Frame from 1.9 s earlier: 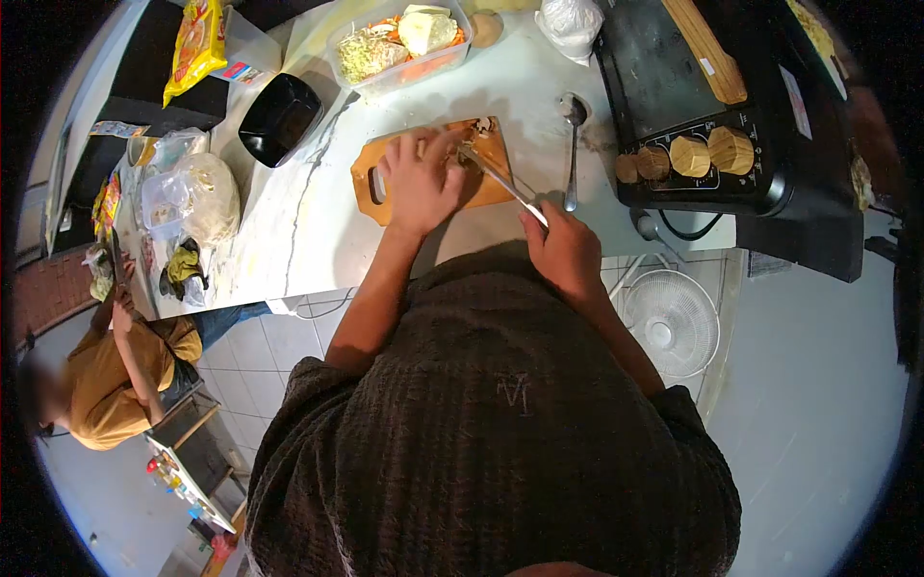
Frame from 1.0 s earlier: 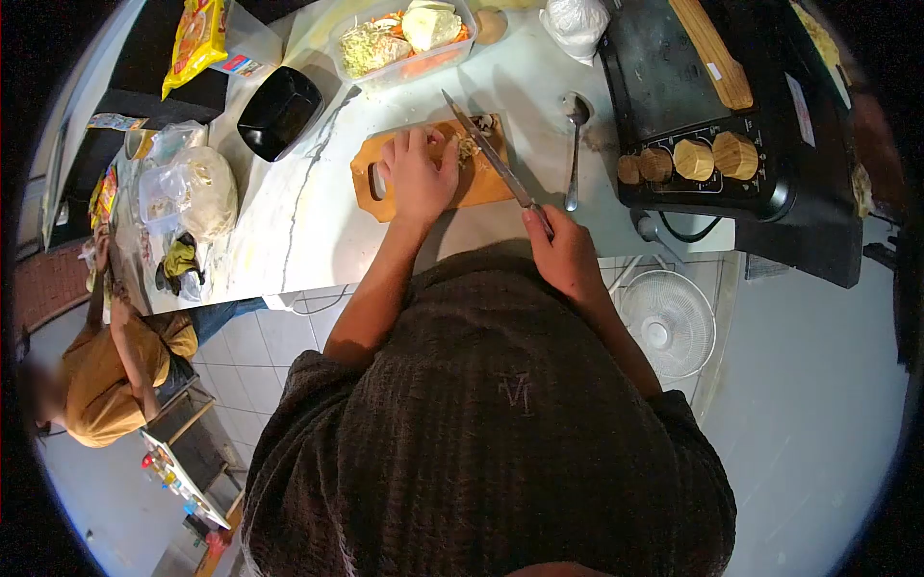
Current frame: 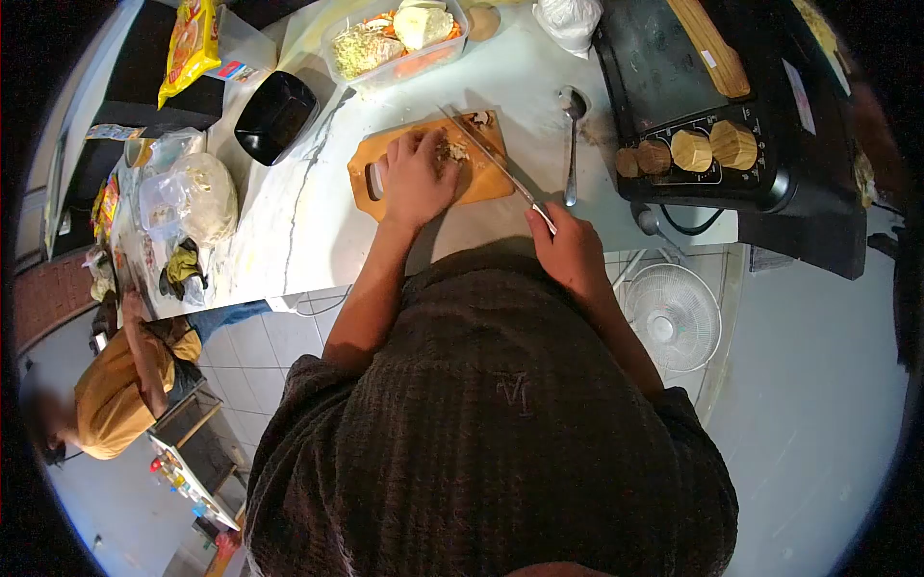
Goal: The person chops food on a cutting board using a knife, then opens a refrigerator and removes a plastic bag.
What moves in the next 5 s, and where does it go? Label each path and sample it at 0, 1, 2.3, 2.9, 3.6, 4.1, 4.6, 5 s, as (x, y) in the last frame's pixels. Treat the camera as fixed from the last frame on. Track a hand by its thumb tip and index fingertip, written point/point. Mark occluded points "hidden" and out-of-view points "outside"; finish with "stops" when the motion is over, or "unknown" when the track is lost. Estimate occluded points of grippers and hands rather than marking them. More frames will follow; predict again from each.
kitchen knife with metal handle: (501, 169) (520, 161) (523, 171) (472, 182) (478, 189) (496, 185) (497, 174) (495, 161)
bunch of chopped vegetable shreds: (456, 151) (450, 147) hidden (403, 182) (397, 171) stops
left hand: (447, 163)/(440, 133) (450, 147)/(442, 146) (449, 138)/(436, 124) (407, 176)/(399, 171) (420, 193)/(402, 172) (455, 177)/(435, 159) (426, 170)/(425, 163) (374, 90)/(372, 91)
right hand: (529, 215)/(542, 222) (544, 207)/(555, 210) (544, 216)/(551, 222) (496, 233)/(503, 237) (511, 237)/(523, 240) (525, 237)/(535, 239) (529, 226)/(537, 228) (530, 216)/(540, 220)

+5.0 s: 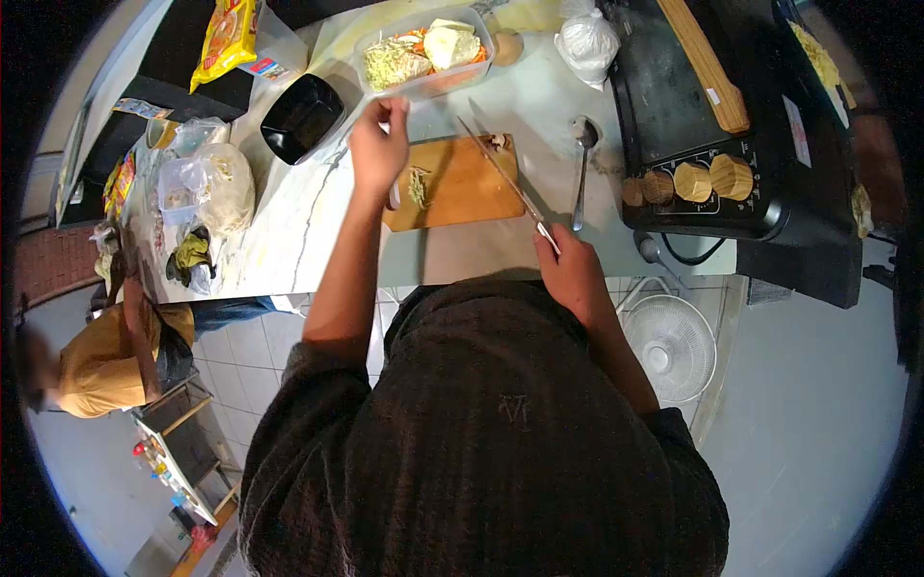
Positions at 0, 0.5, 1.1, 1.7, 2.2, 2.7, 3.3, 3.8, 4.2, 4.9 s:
kitchen knife with metal handle: (510, 182) (513, 169) (512, 188) (512, 192) (521, 191) (523, 195) (520, 203) (521, 206) (485, 202) (479, 197)
bunch of chopped vegetable shreds: (417, 186) (417, 186) (417, 186) (415, 184) (419, 186) (423, 189) (426, 187) (448, 183) stops
left hand: (403, 103)/(400, 104) (383, 64)/(378, 52) (379, 116)/(374, 105) (416, 195)/(400, 188) (421, 192)/(407, 163) (422, 197)/(415, 175) (440, 187)/(413, 182) (448, 184)/(444, 178) stops
right hand: (539, 236)/(548, 241) (544, 222)/(551, 232) (541, 242)/(547, 246) (546, 240)/(556, 246) (560, 237)/(566, 239) (558, 242)/(566, 247) (552, 252)/(560, 257) (549, 255)/(556, 260) (525, 245)/(534, 256) (509, 240)/(523, 246)

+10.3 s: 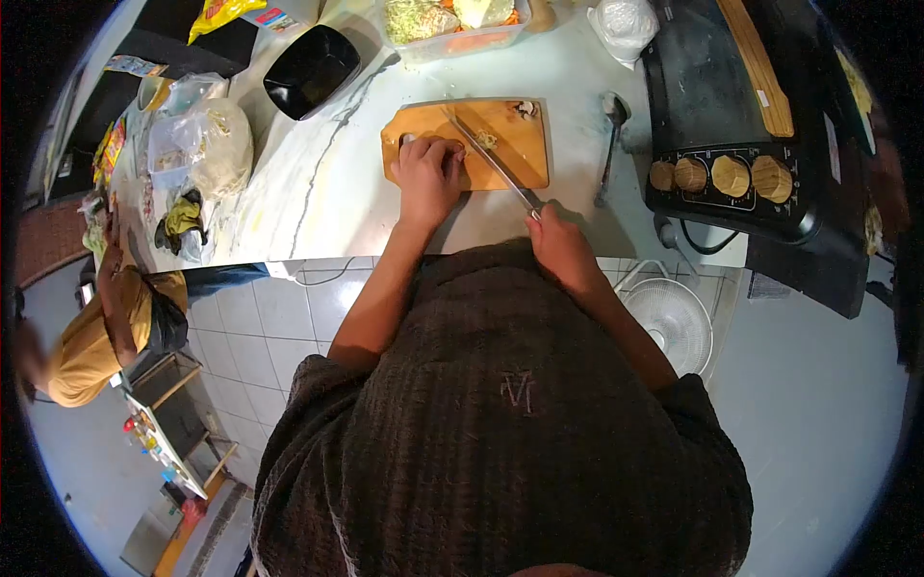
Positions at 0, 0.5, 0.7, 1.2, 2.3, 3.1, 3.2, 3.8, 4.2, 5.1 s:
kitchen knife with metal handle: (500, 169) (504, 176) (503, 175) (523, 162) (528, 152) (536, 148) (539, 147) (543, 149) (538, 154) (537, 172)
bunch of chopped vegetable shreds: (482, 141) (482, 143) (481, 143) (481, 144) (472, 135) (412, 5) (404, 1) hidden hidden hidden
left hand: (458, 155)/(455, 150) (460, 154)/(458, 148) (460, 159)/(462, 148) (460, 157)/(462, 143) (479, 140)/(473, 135) (411, 11)/outside (406, 5)/outside (417, 8)/(420, 0) (424, 11)/(415, 9) (412, 18)/(406, 3)
right hand: (526, 218)/(542, 221) (531, 227)/(547, 231) (530, 227)/(544, 231) (547, 214)/(561, 223) (559, 206)/(571, 216) (569, 208)/(582, 215) (570, 207)/(582, 214) (571, 207)/(583, 214) (568, 209)/(579, 214) (551, 232)/(563, 238)

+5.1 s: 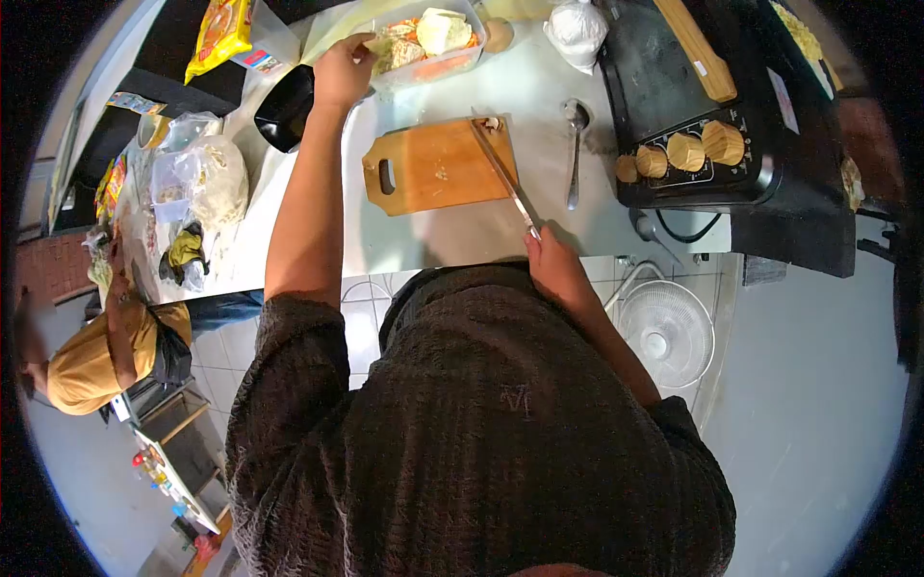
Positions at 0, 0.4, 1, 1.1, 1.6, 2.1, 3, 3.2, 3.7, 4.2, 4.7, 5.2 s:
kitchen knife with metal handle: (507, 182) (457, 189) (467, 188) (473, 195) (493, 191) (500, 190) (523, 167) (514, 163) (467, 151) (479, 168) (487, 175) (487, 175)
left hand: (379, 52)/(373, 39) (373, 66)/(375, 60) (384, 161)/(385, 150) (385, 172)/(385, 157) (447, 183)/(422, 162) (432, 172)/(427, 165) (380, 37)/(373, 29) (382, 42)/(370, 39) (378, 65)/(370, 65) (420, 116)/(406, 118) (543, 255)/(542, 244) (656, 407)/(659, 397)
right hand: (526, 235)/(539, 241) (481, 243)/(496, 247) (500, 230)/(519, 232) (503, 237)/(520, 238) (529, 233)/(544, 237) (551, 229)/(564, 233) (557, 220)/(561, 226) (546, 215)/(555, 221) (509, 207)/(512, 181) (528, 232)/(542, 214) (590, 356)/(594, 355) (657, 461)/(658, 458)

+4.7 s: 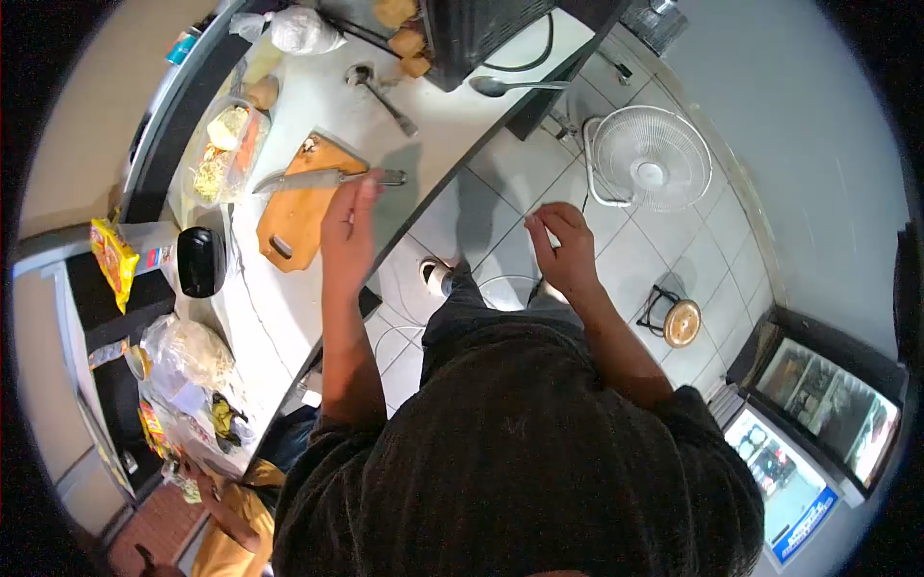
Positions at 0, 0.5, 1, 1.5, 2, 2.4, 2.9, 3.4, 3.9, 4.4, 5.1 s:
left hand: (377, 189)/(374, 182) (647, 212)/(639, 201) (701, 132)/(693, 130) (709, 114)/(702, 112) (717, 104)/(709, 105) (701, 94)/(693, 97) (737, 177)/(735, 167) (789, 244)/(781, 249) (818, 339)/(818, 336) (828, 332)/(824, 332) (849, 368)/(845, 368)
right hand: (530, 224)/(535, 220) (723, 266)/(722, 263) (760, 244)/(756, 244) (752, 231)/(747, 232) (751, 216)/(748, 218) (750, 215)/(747, 216) (764, 263)/(758, 268) (779, 324)/(777, 324) (779, 398)/(774, 397) (788, 382)/(785, 381) (810, 406)/(808, 402)

